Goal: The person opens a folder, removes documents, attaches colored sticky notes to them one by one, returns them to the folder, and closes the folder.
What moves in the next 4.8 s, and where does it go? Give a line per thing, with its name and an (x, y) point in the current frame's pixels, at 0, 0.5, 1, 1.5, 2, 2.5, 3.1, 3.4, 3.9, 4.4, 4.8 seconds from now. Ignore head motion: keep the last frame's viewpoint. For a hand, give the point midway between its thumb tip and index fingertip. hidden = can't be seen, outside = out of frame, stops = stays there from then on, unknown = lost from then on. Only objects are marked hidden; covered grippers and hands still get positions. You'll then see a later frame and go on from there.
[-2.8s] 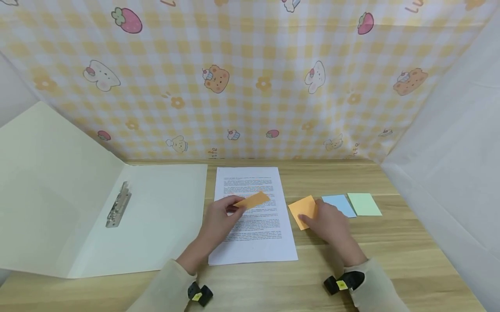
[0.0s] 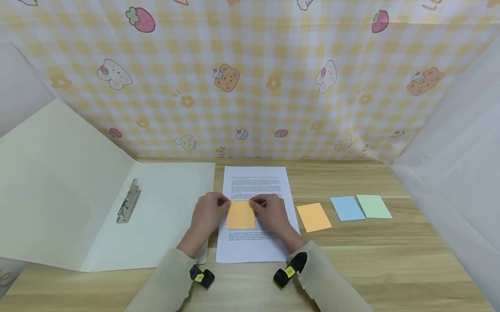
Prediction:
left hand: (226, 204) (226, 207) (229, 211) (231, 215) (230, 217) (230, 217) (231, 216) (230, 215) (235, 217) (267, 213) (298, 213)
right hand: (247, 203) (247, 205) (246, 205) (236, 206) (228, 213) (239, 216) (243, 216) (245, 217) (288, 210) (337, 203) (347, 205)

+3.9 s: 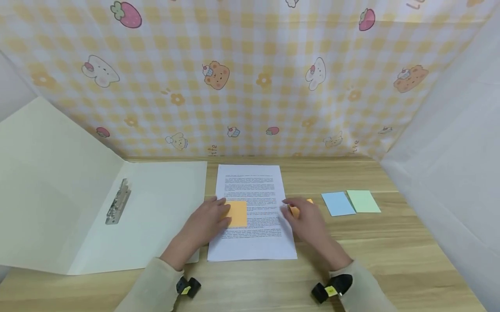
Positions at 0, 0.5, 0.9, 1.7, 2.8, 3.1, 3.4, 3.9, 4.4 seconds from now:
blue sticky note pad: (338, 204) (338, 204) (334, 202) (337, 204) (317, 209) (314, 210) (312, 208) (311, 207) (312, 212)
left hand: (227, 216) (260, 211) (290, 210) (307, 212) (319, 214) (315, 211) (311, 212) (308, 214) (306, 211)
right hand: (280, 207) (328, 199) (337, 201) (341, 199) (309, 205) (306, 202) (307, 195) (308, 193) (302, 192)

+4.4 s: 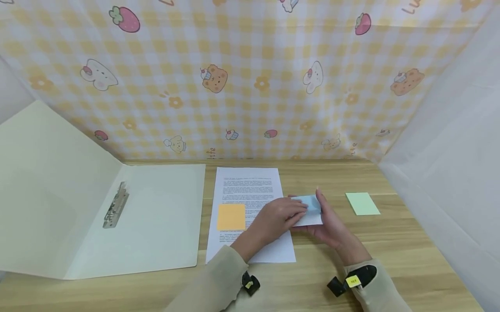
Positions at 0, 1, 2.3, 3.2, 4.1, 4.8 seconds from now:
blue sticky note pad: (309, 214) (304, 224) (330, 210) (333, 214) stops
blue sticky note: (308, 205) (298, 202) (263, 181) (260, 193) (269, 206) (263, 204)
left hand: (304, 214) (292, 199) (254, 178) (256, 195) (259, 205) (250, 195)
right hand: (300, 195) (292, 211) (324, 207) (338, 207) (272, 203) (271, 196)

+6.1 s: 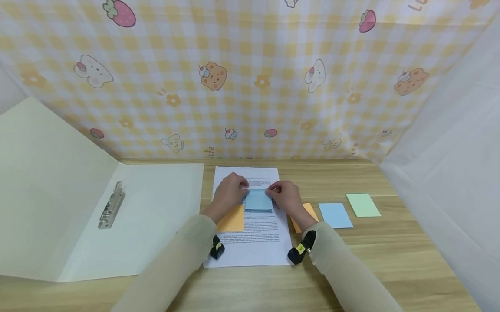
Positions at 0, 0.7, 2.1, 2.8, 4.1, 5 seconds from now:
printed first page of document: (248, 216) (248, 216) (248, 216) (248, 216) (248, 216) (193, 198)
left hand: (246, 191) (248, 201) (247, 203) (261, 216) (258, 222) (170, 216)
right hand: (264, 192) (251, 196) (261, 200) (273, 239) (285, 235) (271, 253)

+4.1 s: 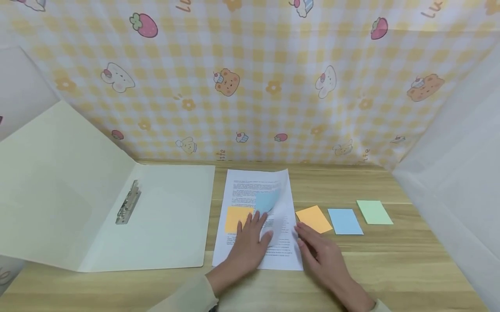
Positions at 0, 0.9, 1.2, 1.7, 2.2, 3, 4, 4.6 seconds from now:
printed first page of document: (257, 218) (204, 198) (195, 202) (187, 211) (183, 211) stops
left hand: (266, 224) (182, 214) (169, 219) (185, 227) (186, 226) (246, 224) (251, 232) (251, 232)
right hand: (293, 238) (279, 255) (279, 256) (280, 255) (326, 222) (373, 220) (376, 209) (359, 209)

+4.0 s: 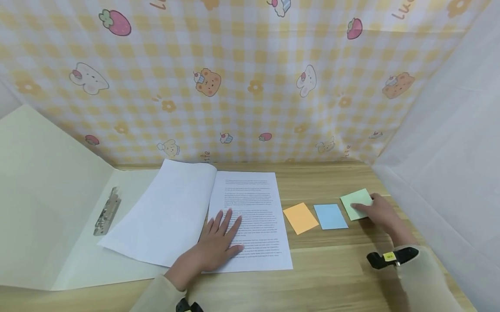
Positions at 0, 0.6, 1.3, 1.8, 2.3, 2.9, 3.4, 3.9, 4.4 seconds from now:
green sticky note pad: (357, 204) (354, 209) (302, 221) (285, 228) (284, 235) (278, 242) (280, 239) (311, 235) (351, 212)
green sticky note: hidden hidden hidden hidden (283, 220) (268, 217) (264, 212) (241, 193) (240, 201)
left hand: (239, 233) (238, 234) (279, 229) (284, 231) (274, 227) (261, 211) (250, 202) (234, 192) (237, 203)
right hand: (359, 203) (342, 204) (295, 205) (282, 210) (281, 210) (264, 229) (267, 233) (302, 229) (344, 207)

